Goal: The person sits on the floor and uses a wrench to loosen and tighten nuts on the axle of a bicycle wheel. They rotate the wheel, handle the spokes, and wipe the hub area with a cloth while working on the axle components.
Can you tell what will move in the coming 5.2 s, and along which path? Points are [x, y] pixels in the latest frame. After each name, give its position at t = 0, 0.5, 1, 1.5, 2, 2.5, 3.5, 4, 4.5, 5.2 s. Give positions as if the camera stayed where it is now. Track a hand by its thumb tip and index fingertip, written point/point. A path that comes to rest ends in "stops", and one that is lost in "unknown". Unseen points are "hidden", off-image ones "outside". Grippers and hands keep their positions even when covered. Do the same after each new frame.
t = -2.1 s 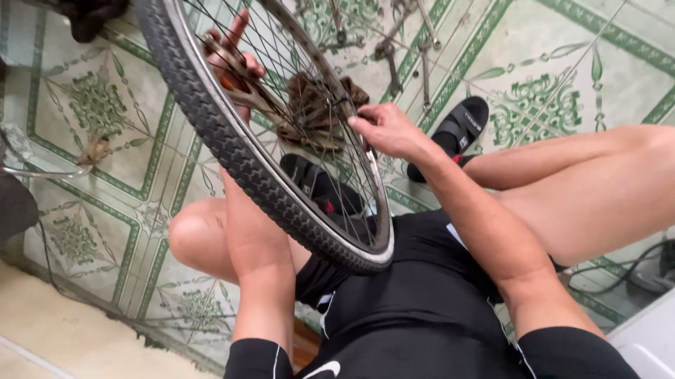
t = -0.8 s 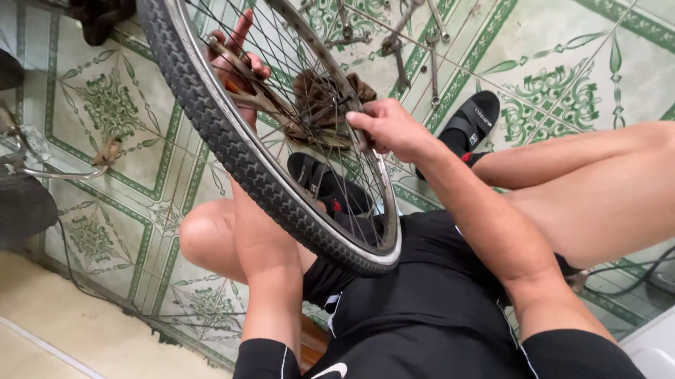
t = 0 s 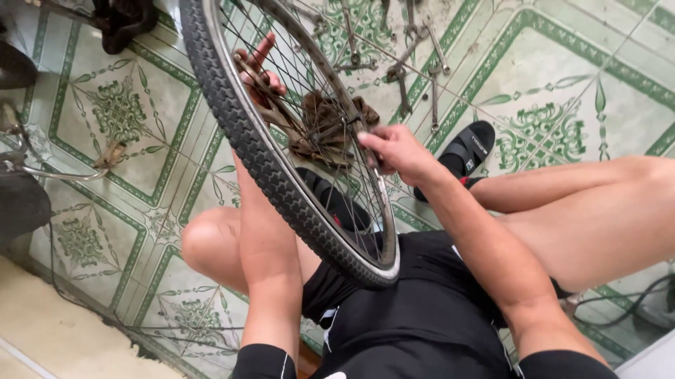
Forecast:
small dark wrench: [368, 149] [379, 115] [364, 105] [365, 117] [377, 140] [365, 122] [365, 127] [366, 137] [359, 134] [360, 140]
left hand: [245, 74]/[245, 49] [251, 72]/[250, 51] [251, 80]/[246, 50] [251, 79]/[247, 53] [245, 81]/[246, 51] [242, 85]/[240, 48] [236, 90]/[240, 51] [237, 78]/[242, 52] [238, 75]/[239, 51] [240, 94]/[242, 52]
right hand: [363, 136]/[359, 145] [384, 120]/[378, 108] [368, 106]/[355, 92] [367, 111]/[347, 99] [373, 142]/[364, 135] [363, 133]/[360, 113] [362, 133]/[359, 123] [360, 137]/[360, 140] [357, 134]/[365, 143] [359, 138]/[359, 140]

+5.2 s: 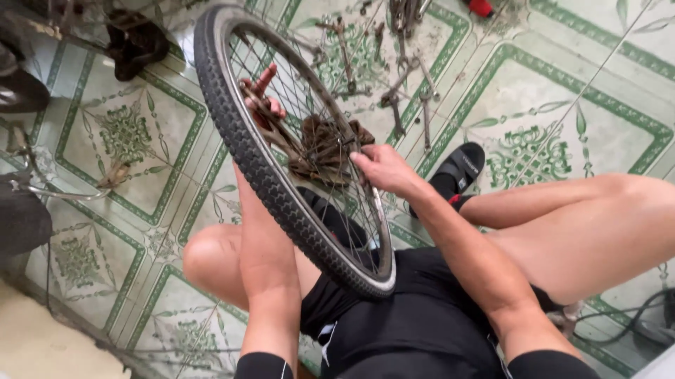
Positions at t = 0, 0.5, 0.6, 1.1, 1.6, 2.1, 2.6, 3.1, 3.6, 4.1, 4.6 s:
long rusty wrench: [269, 115] [270, 122] [269, 123] [273, 127] [275, 130] [272, 122] [270, 122] [268, 120] stops
left hand: [244, 116]/[247, 78] [250, 101]/[247, 75] [247, 101]/[245, 76] [241, 96]/[251, 83] [245, 99]/[252, 83] [251, 104]/[249, 81] [254, 104]/[248, 80] [249, 107]/[248, 80] [252, 105]/[249, 78] [252, 101]/[248, 76] [247, 109]/[244, 76]
right hand: [356, 157]/[357, 159] [359, 161]/[360, 158] [362, 159]/[363, 146] [358, 158]/[359, 165] [355, 160]/[356, 153] [353, 158]/[353, 163] [356, 162]/[362, 153] [352, 156]/[351, 163] [353, 161]/[364, 149] [361, 158]/[355, 149] [357, 158]/[362, 150]

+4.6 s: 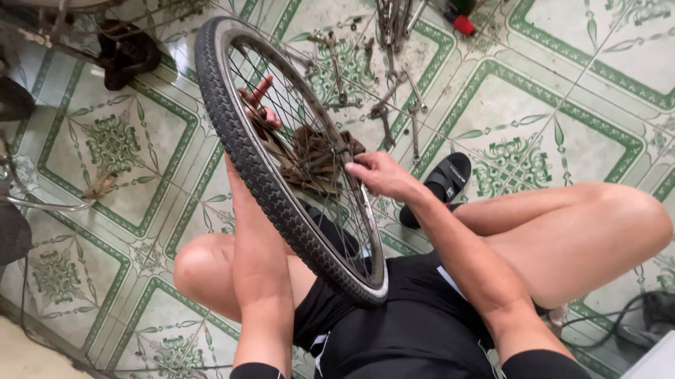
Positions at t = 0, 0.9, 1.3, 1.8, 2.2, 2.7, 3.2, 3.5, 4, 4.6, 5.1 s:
small dark wrench: [353, 168] [356, 175] [355, 175] [357, 170] [353, 166] [354, 170] [358, 171] [362, 175] [358, 175] [357, 180] [355, 182]
left hand: [244, 119]/[242, 87] [253, 111]/[249, 93] [250, 111]/[248, 89] [255, 110]/[252, 86] [247, 117]/[243, 89] [245, 121]/[244, 90] [246, 110]/[245, 89] stops
right hand: [350, 168]/[354, 160] [350, 169]/[356, 163] [348, 167]/[349, 171] [352, 164]/[354, 169] [352, 166]/[354, 166] [346, 162]/[348, 174] [349, 181]/[354, 166] [351, 178]/[353, 159] [356, 173]/[350, 166] [354, 175]/[351, 164] [348, 169]/[343, 172]

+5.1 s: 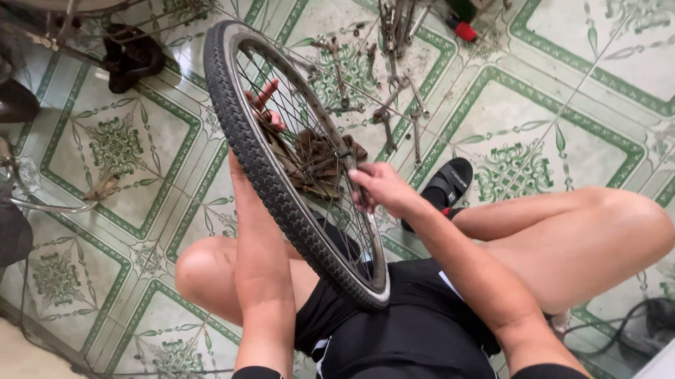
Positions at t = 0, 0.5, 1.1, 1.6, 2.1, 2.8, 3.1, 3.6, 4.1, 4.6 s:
bicycle wheel with black tire: [298, 163] [300, 165] [301, 162] [301, 163] [300, 165] [302, 165] [304, 167] [300, 163] [330, 181] [313, 173]
small dark wrench: [360, 185] [359, 186] [362, 185] [359, 183] [362, 183] [361, 187] [361, 185] [370, 180] [385, 169] [377, 153]
long rusty wrench: [272, 130] [272, 130] [276, 130] [275, 131] [278, 137] [280, 138] [282, 140] [279, 136] [283, 148] [282, 146]
left hand: [256, 113]/[251, 90] [254, 114]/[253, 92] [254, 111]/[257, 91] [249, 106]/[258, 91] [246, 106]/[258, 93] [249, 108]/[261, 94] [250, 110]/[262, 97] [246, 105]/[259, 89] [271, 115]/[281, 89] [251, 113]/[278, 97]
right hand: [353, 172]/[347, 174] [354, 175]/[351, 174] [357, 173]/[353, 174] [352, 172]/[351, 173] [355, 181]/[360, 168] [355, 181]/[359, 171] [353, 178]/[356, 172] [363, 185]/[363, 181] [382, 176]/[382, 166] [375, 159]/[371, 147]

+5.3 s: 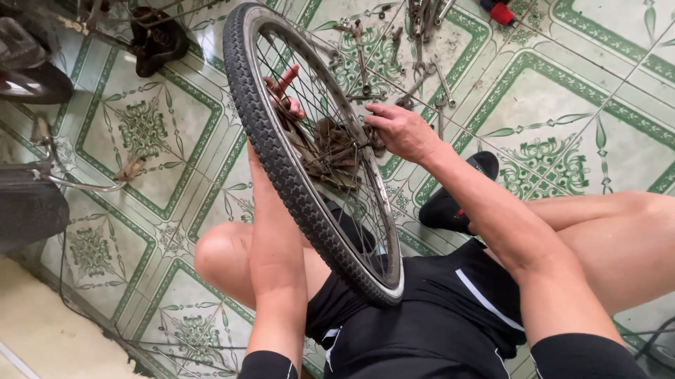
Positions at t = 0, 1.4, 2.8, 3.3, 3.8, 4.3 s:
bicycle wheel with black tire: [315, 153] [320, 157] [345, 166] [352, 157] [332, 148] [323, 146]
small dark wrench: [373, 131] [374, 150] [391, 167] [393, 159] [398, 153] [391, 151]
long rusty wrench: [291, 119] [291, 120] [302, 136] [306, 129] [286, 116] [291, 116]
left hand: [271, 101]/[270, 74] [272, 96]/[272, 74] [285, 102]/[291, 76] [294, 94]/[293, 81] [283, 85]/[290, 60] [269, 87]/[290, 66]
right hand: [378, 127]/[366, 117] [369, 152]/[372, 148] [380, 164]/[383, 166] [390, 158]/[386, 161] [399, 160]/[395, 162] [395, 162]/[395, 150]

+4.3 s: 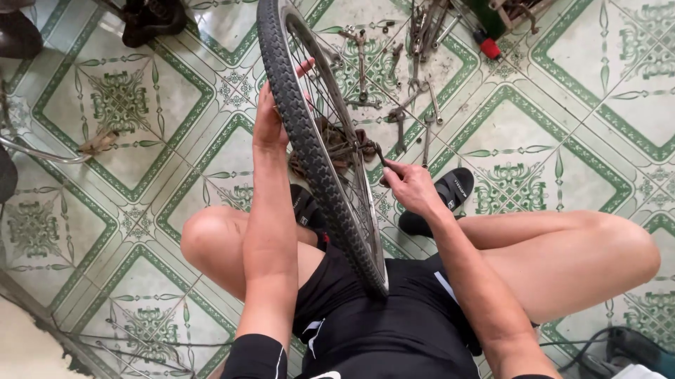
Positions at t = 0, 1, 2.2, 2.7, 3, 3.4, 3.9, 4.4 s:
small dark wrench: [383, 161] [373, 174] [374, 189] [385, 149] [377, 141] [370, 141] [373, 157] [377, 157]
left hand: [280, 81]/[301, 65] [287, 84]/[302, 69] [280, 85]/[288, 64] [278, 101]/[283, 72] [280, 96]/[280, 74] [272, 95]/[280, 73] [271, 100]/[283, 70] [272, 92]/[283, 67]
right hand: [386, 171]/[386, 161] [371, 166]/[366, 167] [375, 176]/[368, 176] [386, 154]/[382, 145] [383, 147]/[375, 132] [375, 143]/[364, 127] [377, 166]/[370, 160] [377, 166]/[373, 152]

